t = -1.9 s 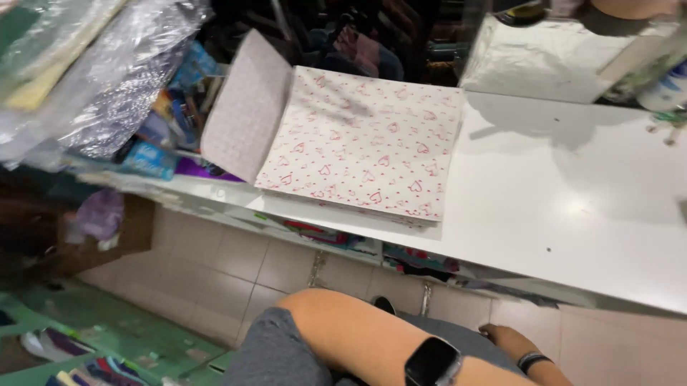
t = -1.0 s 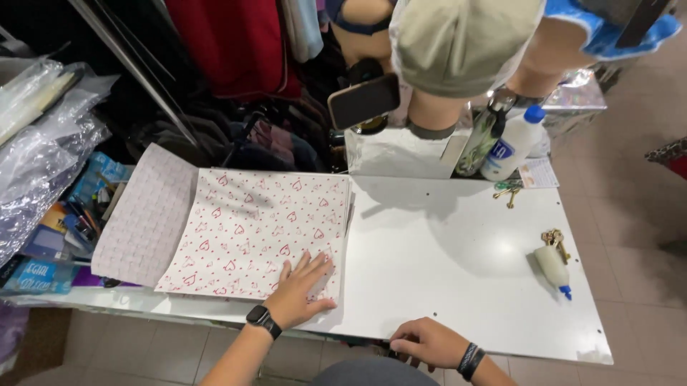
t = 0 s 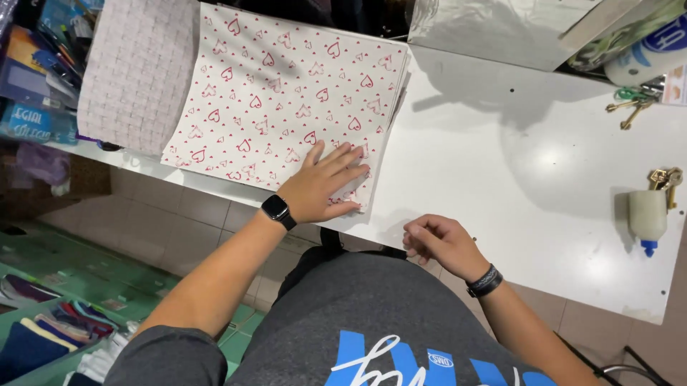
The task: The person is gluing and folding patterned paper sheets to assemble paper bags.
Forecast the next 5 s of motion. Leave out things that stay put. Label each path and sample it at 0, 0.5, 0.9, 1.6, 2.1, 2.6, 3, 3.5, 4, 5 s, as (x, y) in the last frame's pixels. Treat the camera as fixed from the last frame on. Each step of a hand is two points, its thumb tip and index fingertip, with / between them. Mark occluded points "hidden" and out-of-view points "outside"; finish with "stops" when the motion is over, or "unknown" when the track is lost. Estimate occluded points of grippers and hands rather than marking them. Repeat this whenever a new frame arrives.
white paper sheet with red hearts: (288, 107) (288, 107) (277, 105) (272, 105) (292, 128) (418, 167) (420, 163) stops
small glue bottle with blue tip: (647, 218) (647, 218) (647, 218) (647, 218) (647, 218) (647, 218) (647, 218) (646, 205) (630, 123) (597, 95)
left hand: (358, 205)/(368, 166) (352, 208)/(363, 166) (352, 209)/(359, 167) (336, 184)/(348, 176) (361, 248)/(377, 233) (428, 239)/(445, 223) (503, 226)/(531, 191) (527, 195)/(536, 173) (535, 180)/(543, 132) (528, 186)/(522, 141)
right hand: (411, 227)/(403, 230) (361, 206)/(364, 206) (361, 211)/(365, 205) (377, 169)/(370, 175) (408, 173)/(406, 176) (508, 207)/(515, 206) (557, 206)/(577, 194) (629, 217)/(661, 220) (609, 122)/(620, 115) (574, 88)/(573, 99)

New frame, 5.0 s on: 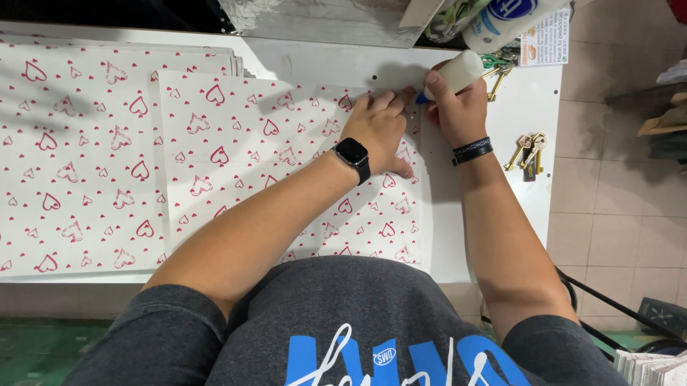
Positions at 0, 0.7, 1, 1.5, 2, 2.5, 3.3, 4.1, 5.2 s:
white paper sheet with red hearts: (292, 172) (292, 172) (292, 172) (292, 172) (292, 172) (292, 172) (308, 222) (352, 303) (362, 260)
small glue bottle with blue tip: (453, 75) (451, 133) (449, 160) (448, 197) (448, 229) (475, 221) (510, 162) stops
left hand: (411, 178)/(398, 128) (402, 183)/(391, 133) (404, 188)/(382, 141) (403, 194)/(381, 149) (402, 190)/(378, 161) (399, 186)/(382, 158) (389, 210)/(371, 178) (353, 313)/(336, 257) (324, 267)/(318, 263)
right hand: (428, 71)/(433, 79) (429, 134)/(430, 139) (428, 162)/(428, 170) (428, 201)/(429, 204) (426, 235)/(428, 236) (476, 228)/(473, 223) (474, 262)/(473, 282) (420, 306)/(420, 303) (431, 269)/(434, 260)

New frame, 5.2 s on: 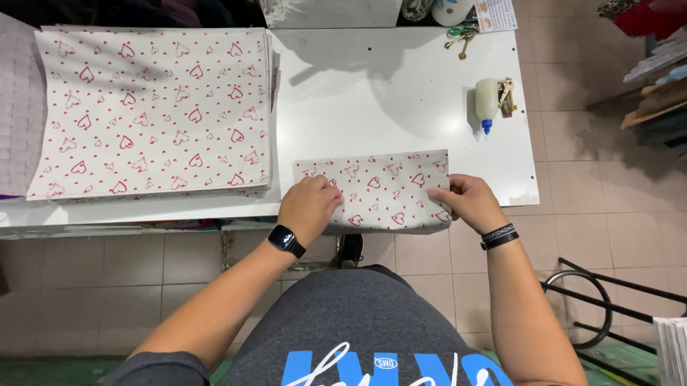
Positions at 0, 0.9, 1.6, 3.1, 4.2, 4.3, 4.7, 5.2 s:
white paper sheet with red hearts: (372, 193) (403, 172) (399, 178) (396, 178) (382, 179) (383, 180) (389, 180) (395, 179)
left hand: (339, 199)/(334, 200) (373, 166)/(376, 137) (371, 162)/(374, 152) (367, 165)/(374, 153) (341, 173)/(332, 151) (337, 173)/(326, 151) (334, 174)/(319, 152) (373, 170)/(382, 151)
right hand: (434, 193)/(436, 190) (460, 171)/(469, 164) (387, 162)/(385, 142) (382, 177)/(390, 147) (411, 172)/(436, 145) (417, 170)/(444, 145) (431, 167)/(460, 143) (391, 170)/(388, 149)

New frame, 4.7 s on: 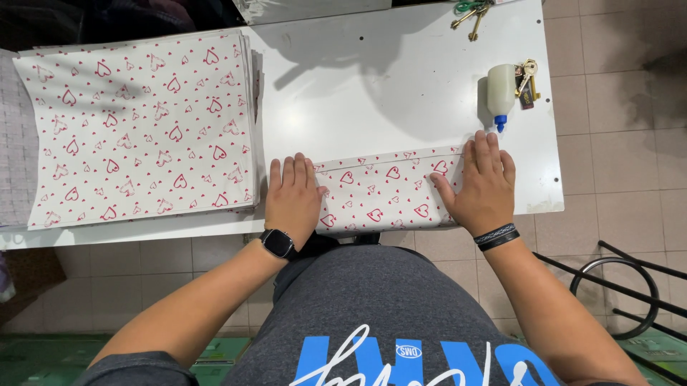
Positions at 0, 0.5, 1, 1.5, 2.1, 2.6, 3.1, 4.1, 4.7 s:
white paper sheet with red hearts: (384, 193) (391, 190) (388, 191) (384, 192) (386, 221) (378, 240) (368, 256) (418, 295) (461, 290)
left hand: (325, 187)/(308, 163) (368, 179)/(378, 158) (337, 184)/(335, 162) (360, 181)/(350, 153) (367, 229)/(367, 195) (363, 226)/(364, 208) (364, 231)/(359, 222) (354, 284)/(352, 280) (415, 291)/(425, 288)
right hand: (433, 174)/(468, 144) (388, 179)/(385, 155) (435, 171)/(445, 149) (409, 174)/(418, 145) (376, 208)/(389, 202) (378, 217)/(380, 210) (372, 234)/(376, 230) (484, 293)/(484, 289) (554, 294)/(547, 297)

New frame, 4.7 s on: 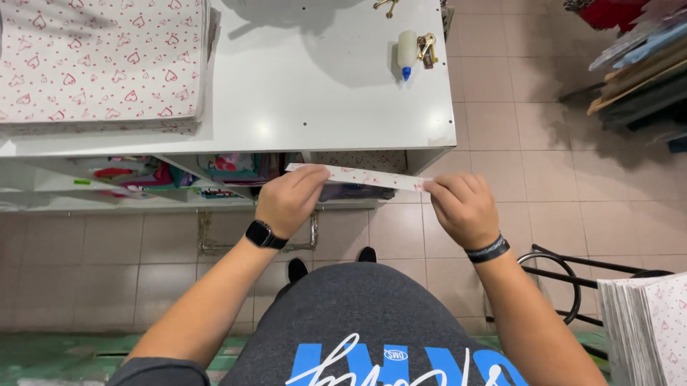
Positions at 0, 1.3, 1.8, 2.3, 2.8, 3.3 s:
left hand: (321, 180)/(329, 175) (343, 199)/(343, 199) (307, 266)/(308, 261) (307, 295)/(306, 292) (306, 300)/(304, 298) (292, 184)/(294, 185)
right hand: (433, 186)/(426, 187) (378, 192)/(375, 192) (374, 170)/(371, 174) (366, 169)/(363, 175) (367, 175)/(370, 186) (403, 257)/(410, 260)

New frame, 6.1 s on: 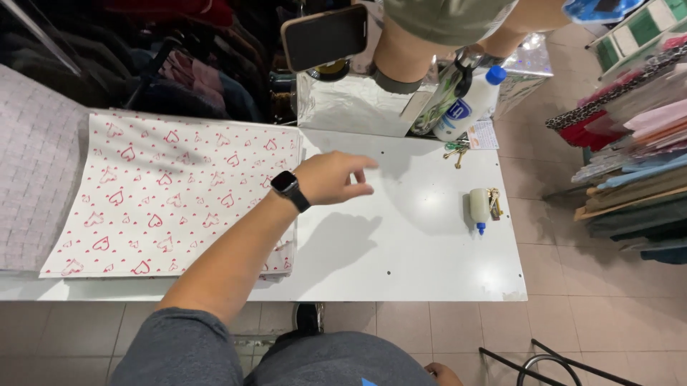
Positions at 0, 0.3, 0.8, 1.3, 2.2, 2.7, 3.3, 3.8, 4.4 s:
small glue bottle with blue tip: (479, 207) (479, 207) (479, 207) (479, 207) (479, 207) (479, 207) (468, 188) (453, 151) (450, 151)
white paper sheet with red hearts: (182, 196) (182, 196) (182, 196) (182, 196) (336, 198) (347, 214) (341, 225) stops
left hand: (369, 190)/(376, 168) (294, 245)/(299, 189) (291, 282)/(289, 218) (285, 266)/(286, 232) (424, 289)/(418, 283) (436, 254)/(444, 212) (445, 211)/(437, 182) (444, 215)/(431, 174) (442, 215)/(427, 180)
right hand: (424, 374)/(421, 375) (424, 357)/(423, 360) (399, 330)/(402, 330) (395, 338)/(393, 335) (422, 255)/(416, 262) (451, 235)/(460, 249) (465, 188)/(480, 188) (442, 147)/(446, 146) (439, 145)/(441, 147)

